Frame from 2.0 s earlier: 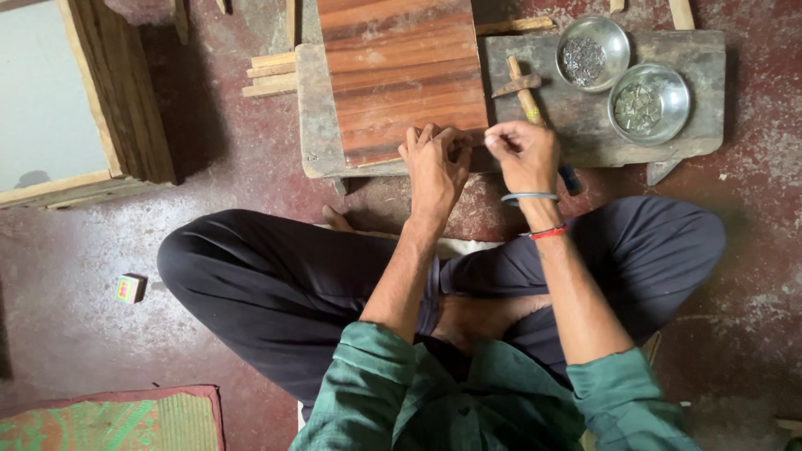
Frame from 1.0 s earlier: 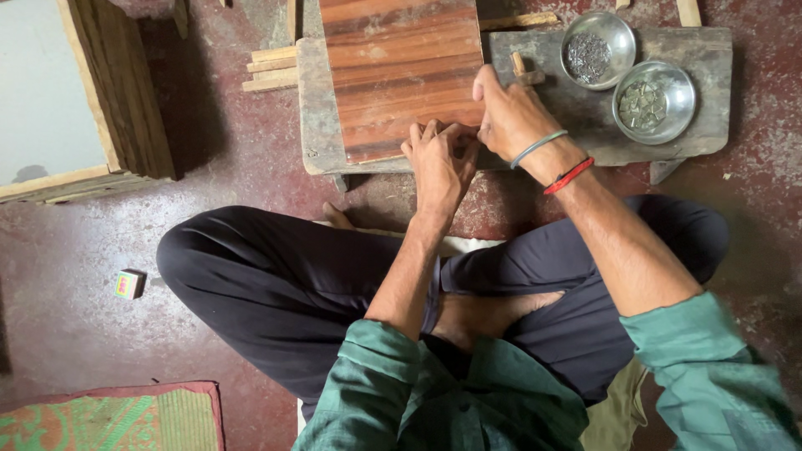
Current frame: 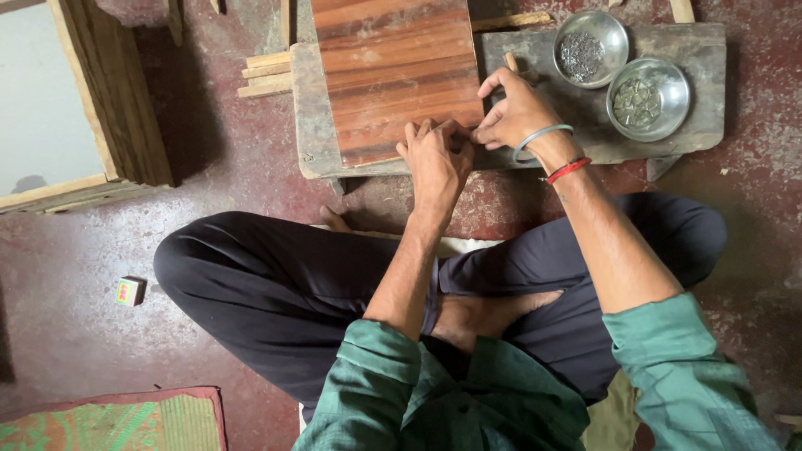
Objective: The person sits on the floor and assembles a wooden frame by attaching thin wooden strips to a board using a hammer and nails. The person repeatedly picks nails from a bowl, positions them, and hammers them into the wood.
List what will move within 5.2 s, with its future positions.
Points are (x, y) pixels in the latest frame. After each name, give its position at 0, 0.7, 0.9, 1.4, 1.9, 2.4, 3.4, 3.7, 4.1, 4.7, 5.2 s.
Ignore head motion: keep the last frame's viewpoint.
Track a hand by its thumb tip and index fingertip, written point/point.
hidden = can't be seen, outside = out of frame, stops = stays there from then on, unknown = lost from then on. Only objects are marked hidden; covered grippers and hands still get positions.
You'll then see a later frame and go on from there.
wooden-handled hammer: (518, 73) (518, 73) (518, 73) (518, 73) (518, 73) (534, 112) (509, 144) (521, 139) (506, 146) stops
right hand: (477, 135)/(482, 94) (476, 137)/(485, 100) (475, 136)/(485, 98) (477, 136)/(488, 101) (475, 136)/(485, 106) (527, 118)/(538, 94) (512, 154)/(514, 127) (522, 158)/(524, 127) (513, 157)/(513, 128) (514, 158)/(517, 128) (512, 160)/(519, 134)

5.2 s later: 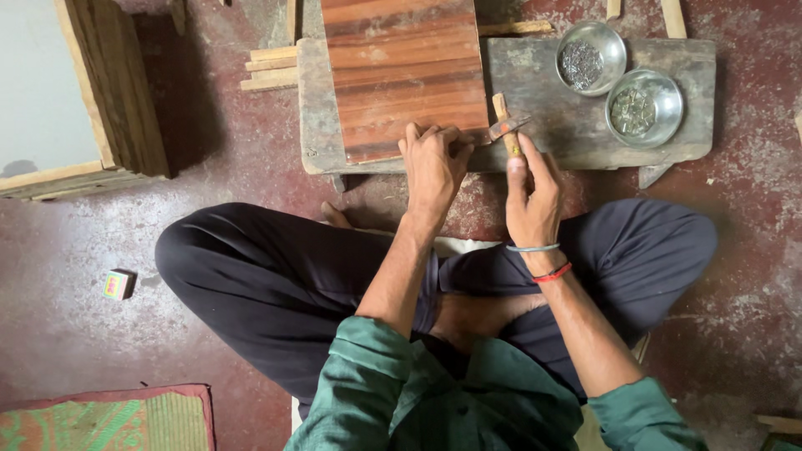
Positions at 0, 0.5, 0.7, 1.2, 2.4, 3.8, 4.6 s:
wooden-handled hammer: (513, 148) (510, 144) (494, 148) (495, 144) (491, 146) (557, 128) (557, 128)
left hand: (470, 148)/(468, 139) (448, 136)/(455, 124) (446, 138)/(444, 117) (441, 135)/(445, 125) (444, 132)/(444, 123) (378, 153)/(397, 138) (385, 156)/(385, 134)
right hand: (513, 161)/(521, 136) (504, 159)/(517, 137) (494, 156)/(505, 133) (494, 154)/(505, 127) (493, 152)/(503, 127) (596, 103)/(593, 94) (594, 55)/(590, 53)

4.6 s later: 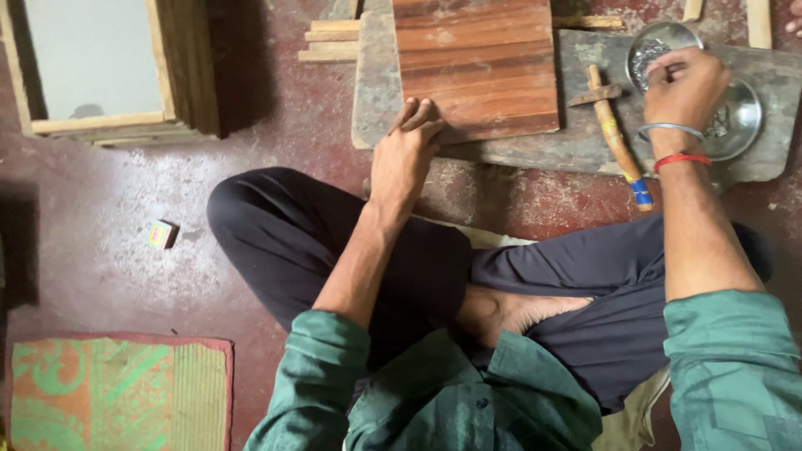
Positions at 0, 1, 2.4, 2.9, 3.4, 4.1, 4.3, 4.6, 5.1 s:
small metal nail: hidden hidden (457, 129) (435, 129) (426, 134) hidden hidden hidden hidden
left hand: (437, 146)/(440, 124) (434, 159)/(440, 121) (415, 155)/(427, 142) (423, 150)/(423, 128) (422, 150)/(421, 121) (422, 147)/(422, 127) (425, 147)/(424, 130) (426, 149)/(423, 130) (431, 151)/(419, 120)
right hand: (661, 73)/(658, 69) (583, 88)/(588, 87) (472, 128)/(467, 120) (444, 130)/(438, 122) (434, 133)/(432, 119) (439, 137)/(434, 108) (441, 139)/(436, 109) stops

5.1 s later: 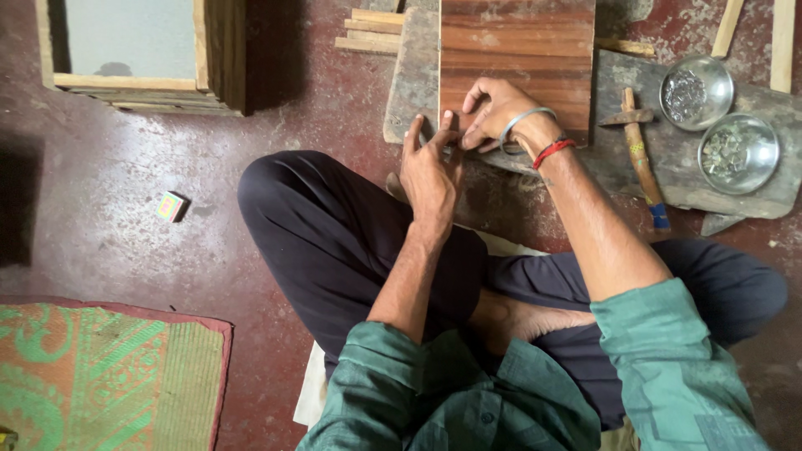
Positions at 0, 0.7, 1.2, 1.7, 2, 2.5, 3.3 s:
wooden-handled hammer: (639, 159) (639, 159) (639, 159) (639, 159) (651, 152) (504, 155) (500, 150)
left hand: (460, 150)/(452, 117) (462, 146)/(456, 136) stops
right hand: (468, 142)/(468, 114) (467, 141)/(471, 112) (469, 142)/(468, 116) (634, 159)/(661, 133) (646, 157)/(655, 136) (504, 163)/(505, 140) (499, 161)/(500, 136)

